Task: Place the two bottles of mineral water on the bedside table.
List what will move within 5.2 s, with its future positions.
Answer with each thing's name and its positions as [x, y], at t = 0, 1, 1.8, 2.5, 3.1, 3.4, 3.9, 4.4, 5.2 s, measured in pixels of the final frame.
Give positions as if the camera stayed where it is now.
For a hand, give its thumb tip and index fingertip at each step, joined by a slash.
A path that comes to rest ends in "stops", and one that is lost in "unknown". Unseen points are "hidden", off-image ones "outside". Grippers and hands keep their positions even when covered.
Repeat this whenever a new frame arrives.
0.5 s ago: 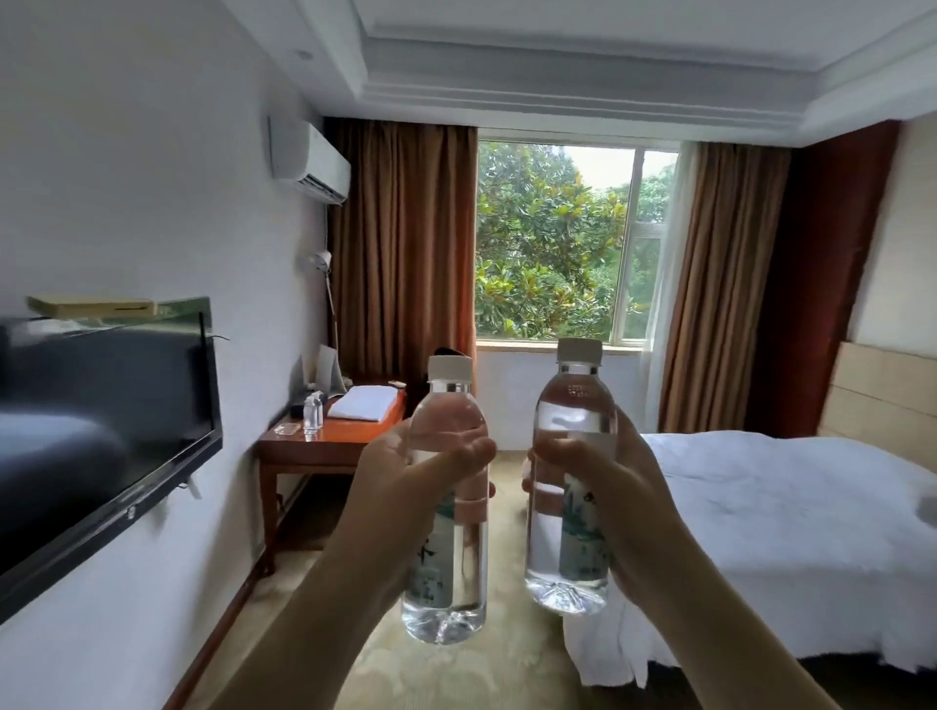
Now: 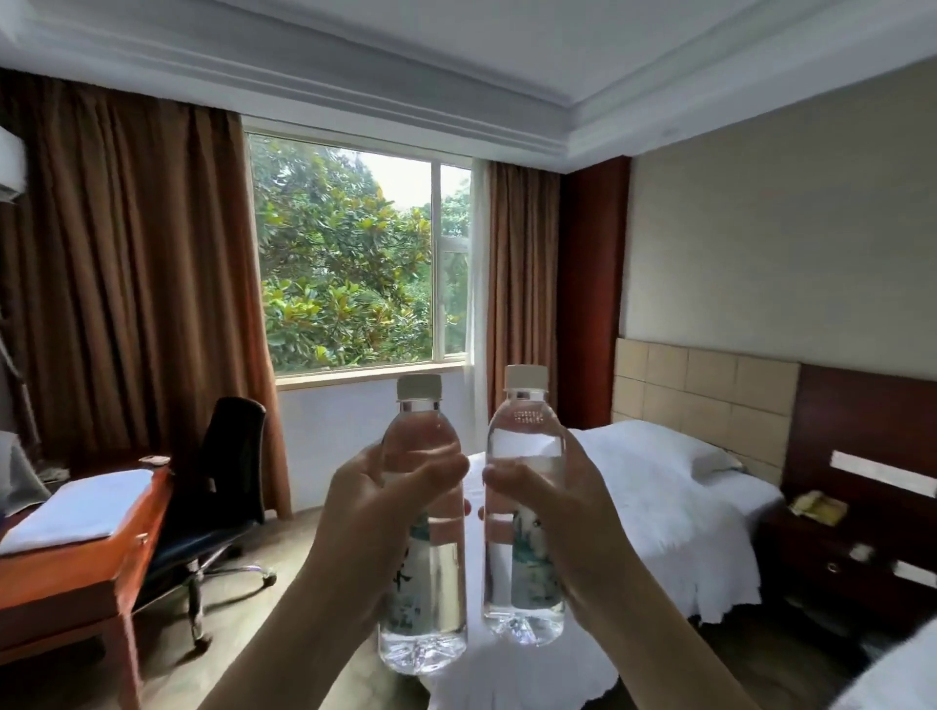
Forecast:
clear water bottle with white cap: [422, 527] [560, 353] [718, 354] [792, 352] [840, 383] [855, 413] [881, 482] [882, 511] [888, 524]
clear water bottle with white cap: [526, 509] [598, 363] [770, 367] [823, 356] [874, 392] [883, 424] [902, 497] [904, 529] [911, 530]
left hand: [464, 466]/[456, 447] [580, 340]/[579, 333] [731, 345]/[737, 346] [802, 341]/[806, 344] [852, 379]/[850, 377] [865, 409]/[862, 410] [890, 487]/[884, 478] [893, 515]/[891, 509] [884, 531]/[889, 528]
right hand: [486, 461]/[502, 415] [587, 351]/[602, 342] [760, 355]/[775, 352] [815, 348]/[829, 346] [865, 385]/[878, 386] [876, 416]/[887, 424] [889, 498]/[903, 495] [889, 531]/[903, 525] [892, 529]/[903, 534]

